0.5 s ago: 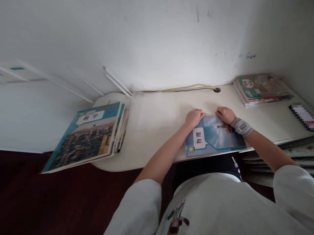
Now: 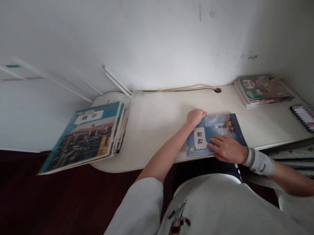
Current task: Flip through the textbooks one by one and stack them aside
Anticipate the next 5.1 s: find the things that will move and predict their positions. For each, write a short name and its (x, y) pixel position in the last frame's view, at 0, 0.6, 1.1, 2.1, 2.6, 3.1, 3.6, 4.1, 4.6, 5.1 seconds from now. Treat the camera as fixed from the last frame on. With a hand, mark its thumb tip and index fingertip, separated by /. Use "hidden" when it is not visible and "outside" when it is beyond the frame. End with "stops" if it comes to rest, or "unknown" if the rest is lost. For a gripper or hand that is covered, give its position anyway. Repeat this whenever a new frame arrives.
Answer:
blue physics textbook: (216, 135) (223, 134) (221, 141) (246, 127) (265, 90) (253, 93) (262, 88) stops
left hand: (205, 112)/(203, 116) (209, 122)/(205, 127) (207, 122)/(208, 125) (219, 108)/(219, 112) (238, 87)/(241, 87) unknown
right hand: (214, 152)/(209, 144) (229, 132)/(221, 128) (232, 144)/(224, 141) (269, 102)/(266, 108) (284, 72)/(282, 77) (268, 78)/(269, 78) (260, 73)/(259, 70) (219, 116)/(219, 109) (221, 115)/(221, 109) (221, 114)/(221, 109)

